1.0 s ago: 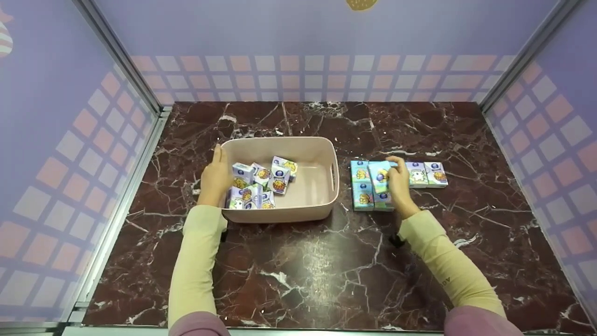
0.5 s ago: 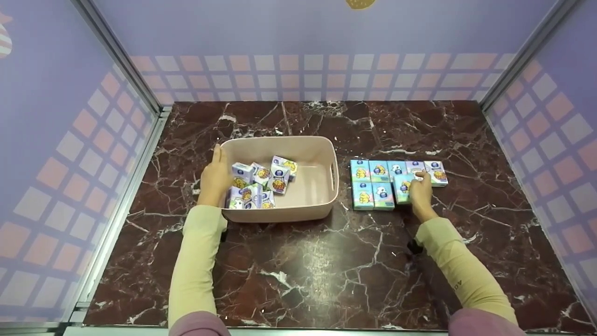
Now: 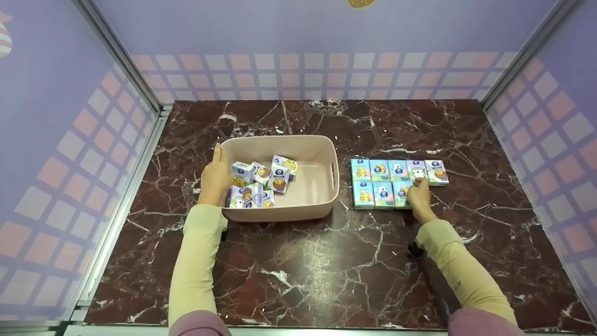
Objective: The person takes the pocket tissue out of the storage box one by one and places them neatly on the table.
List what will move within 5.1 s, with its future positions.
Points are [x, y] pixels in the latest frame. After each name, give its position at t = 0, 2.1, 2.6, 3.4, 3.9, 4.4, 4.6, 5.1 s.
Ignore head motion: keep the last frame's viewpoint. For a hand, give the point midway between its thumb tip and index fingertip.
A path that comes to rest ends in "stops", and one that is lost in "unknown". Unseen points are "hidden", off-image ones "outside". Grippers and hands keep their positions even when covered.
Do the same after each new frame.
right hand: [412, 180] [367, 154] [331, 154] [290, 171] [284, 172] [282, 152] [283, 147] [280, 162]

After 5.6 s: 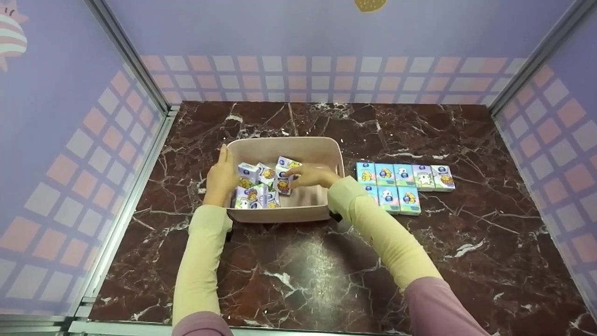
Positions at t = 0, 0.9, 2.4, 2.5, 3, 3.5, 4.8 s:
purple tissue pack with orange cartoon: [284, 181] [286, 180] [361, 160] [371, 163] [419, 177] [433, 192] [429, 200]
right hand: [284, 178] [284, 176] [364, 149] [375, 152] [422, 168] [439, 182] [434, 189]

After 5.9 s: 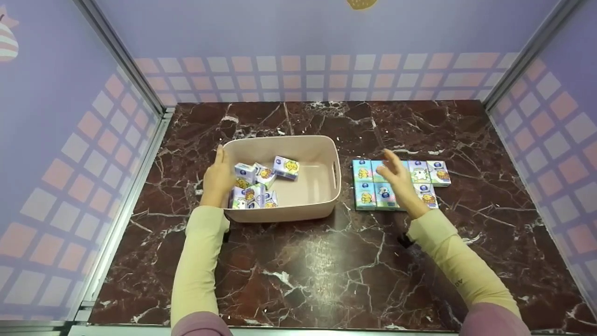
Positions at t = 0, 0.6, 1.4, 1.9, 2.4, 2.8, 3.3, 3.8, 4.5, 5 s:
purple tissue pack with yellow cartoon: [286, 168] [286, 168] [286, 168] [286, 168] [286, 168] [286, 168] [286, 168] [290, 172] [285, 178] [285, 189]
right hand: [378, 156] [333, 167] [338, 176] [338, 169] [315, 139] [292, 142] [287, 160] [292, 170] [288, 177] [286, 184]

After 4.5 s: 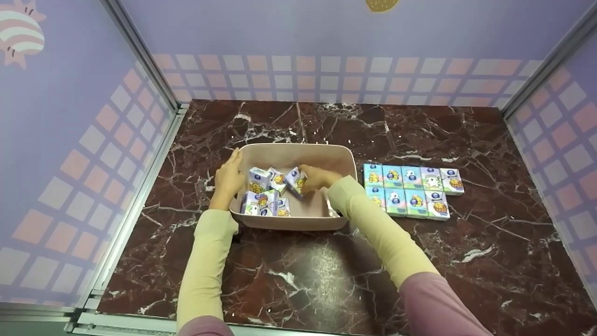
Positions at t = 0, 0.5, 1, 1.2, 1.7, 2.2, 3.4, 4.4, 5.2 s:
purple tissue pack with yellow cartoon: [297, 181] [296, 192] [296, 187] [296, 185] [306, 159] [348, 140] [455, 191] [458, 205] [457, 205]

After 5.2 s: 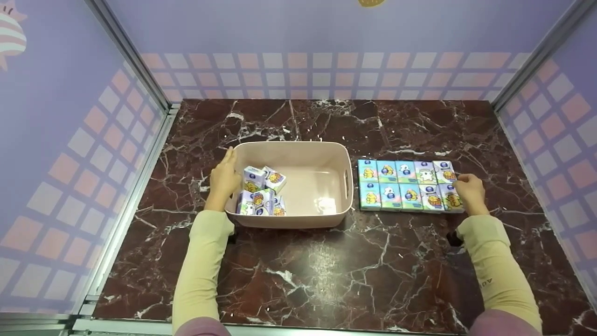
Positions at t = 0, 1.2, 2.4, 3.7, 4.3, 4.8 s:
right hand: [454, 176] [362, 138] [301, 127] [267, 185] [266, 194] [269, 187]

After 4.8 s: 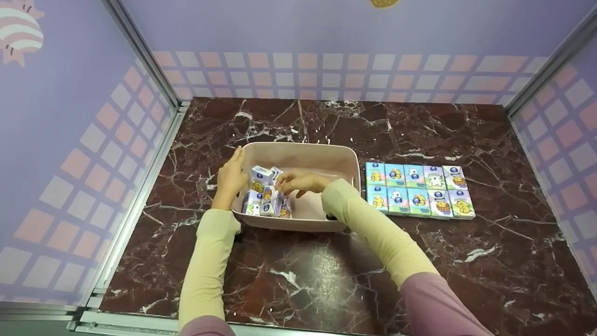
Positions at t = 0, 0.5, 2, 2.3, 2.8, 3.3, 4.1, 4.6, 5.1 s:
purple tissue pack with orange cartoon: [270, 201] [270, 203] [267, 205] [267, 207] [275, 204] [288, 183] [350, 127] [376, 152] [375, 193]
right hand: [275, 187] [273, 189] [273, 197] [271, 197] [280, 192] [288, 169] [350, 114] [377, 139] [376, 179]

